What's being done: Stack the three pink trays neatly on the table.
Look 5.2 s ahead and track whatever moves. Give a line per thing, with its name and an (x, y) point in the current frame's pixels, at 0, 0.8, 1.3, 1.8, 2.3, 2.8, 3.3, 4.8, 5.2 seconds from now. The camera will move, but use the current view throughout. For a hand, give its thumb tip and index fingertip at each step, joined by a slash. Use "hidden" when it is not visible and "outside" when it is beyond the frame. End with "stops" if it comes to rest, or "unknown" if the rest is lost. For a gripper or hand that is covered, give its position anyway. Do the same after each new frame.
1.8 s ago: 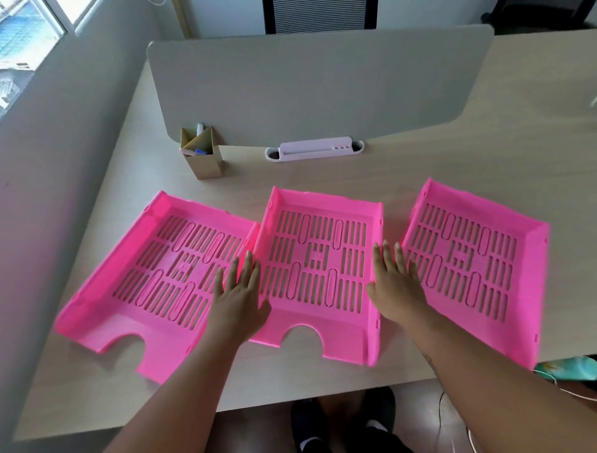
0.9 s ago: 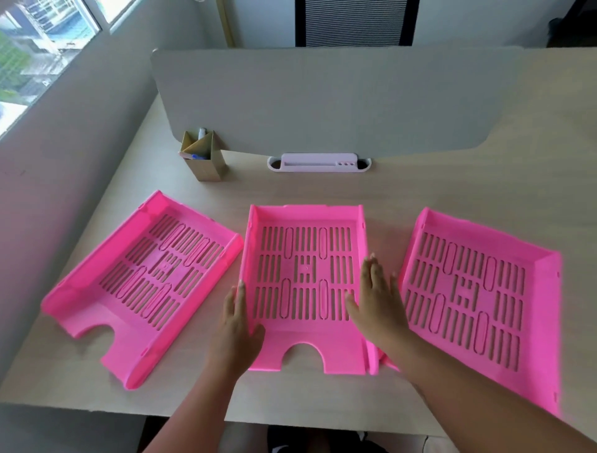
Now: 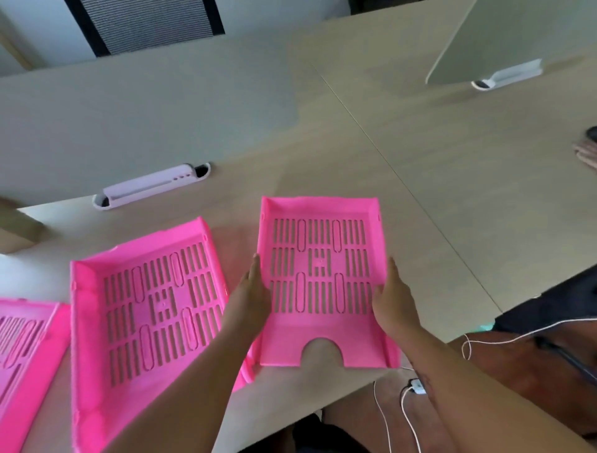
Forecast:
pink plastic tray: (319, 269) (195, 270) (151, 304) (150, 301) (150, 293) (153, 290) (159, 367) stops
pink plastic tray: (14, 360) (14, 360) (14, 360) (14, 360) (14, 360) (14, 360) (14, 360) (50, 281) (163, 254)
left hand: (260, 282)/(256, 252) (99, 321)/(95, 275) (46, 365)/(36, 319) (59, 377)/(79, 354) (73, 367)/(99, 366) (79, 361)/(108, 359) outside outside (23, 352)/(21, 363)
right hand: (380, 284)/(393, 254) (259, 265)/(258, 234) (210, 292)/(217, 262) (211, 289)/(223, 275) (223, 277)/(224, 286) (229, 276)/(231, 279) (62, 345)/(62, 309) (63, 285)/(75, 250) (211, 260)/(200, 226)

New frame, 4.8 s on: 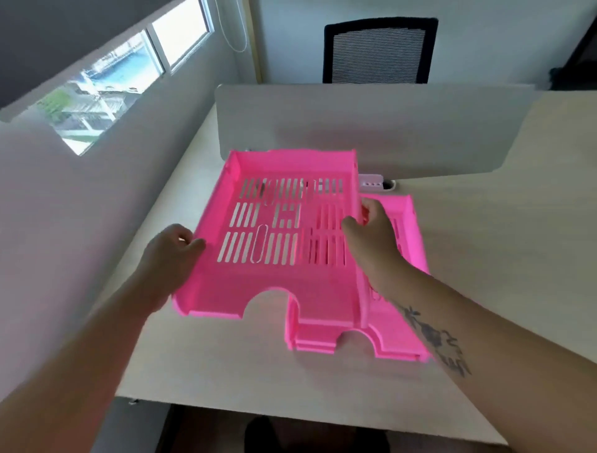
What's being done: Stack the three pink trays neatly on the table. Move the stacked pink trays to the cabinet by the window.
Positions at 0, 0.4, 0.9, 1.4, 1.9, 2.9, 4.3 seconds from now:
pink plastic tray: (314, 348) (314, 348) (314, 348) (314, 348) (314, 348) (353, 331) outside
pink plastic tray: (359, 304) (359, 304) (359, 304) (359, 304) (359, 304) (365, 304) (334, 447)
pink plastic tray: (285, 222) (368, 237) (364, 247) (363, 243) (363, 246) (363, 235) (284, 386)
left hand: (200, 239)/(198, 246) (294, 257)/(293, 263) (294, 267)/(291, 276) (297, 263)/(294, 272) (304, 278)/(314, 270) (301, 286)/(306, 282) outside
right hand: (349, 222)/(354, 203) (442, 250)/(433, 221) (437, 265)/(437, 228) (433, 253)/(438, 221) (437, 294)/(428, 282) (424, 298)/(417, 298) (460, 403)/(411, 353)

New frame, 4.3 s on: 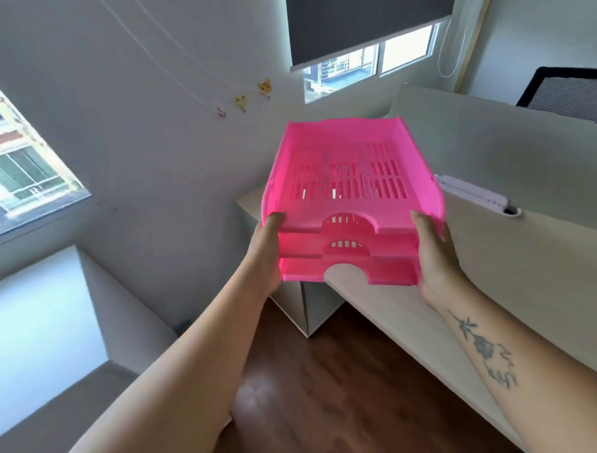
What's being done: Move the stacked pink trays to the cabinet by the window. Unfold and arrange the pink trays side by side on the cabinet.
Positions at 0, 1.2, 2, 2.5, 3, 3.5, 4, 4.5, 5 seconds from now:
pink plastic tray: (347, 262) outside outside outside stops
pink plastic tray: (347, 236) outside outside outside outside outside outside outside outside
pink plastic tray: (345, 177) outside outside outside outside outside outside outside outside
left hand: (287, 218)/(289, 221) outside outside outside outside outside outside outside outside
right hand: (413, 211)/(410, 212) outside outside outside outside outside outside outside outside

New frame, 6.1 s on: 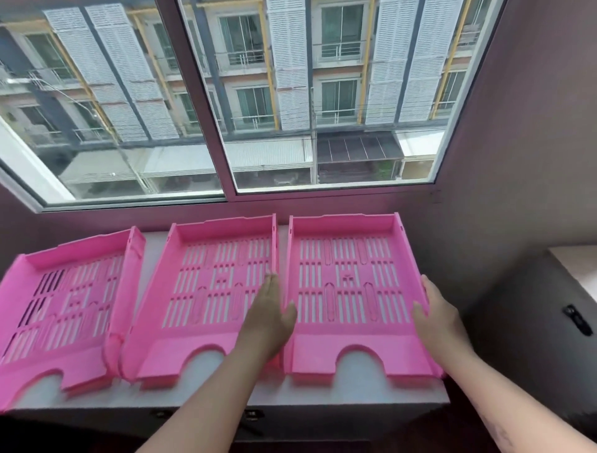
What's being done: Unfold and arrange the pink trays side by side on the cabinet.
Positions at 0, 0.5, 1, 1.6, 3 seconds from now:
pink plastic tray: (221, 285) (221, 285) (221, 285) (221, 285) (213, 273)
pink plastic tray: (349, 284) (341, 275) (341, 266) stops
left hand: (292, 302)/(273, 269) (288, 322)/(270, 290) (292, 302)/(269, 278) (145, 314)/(124, 299) (153, 311)/(142, 284)
right hand: (419, 302)/(423, 273) (410, 307)/(416, 270) (398, 298)/(412, 263) (261, 299)/(276, 268) (274, 313)/(285, 281)

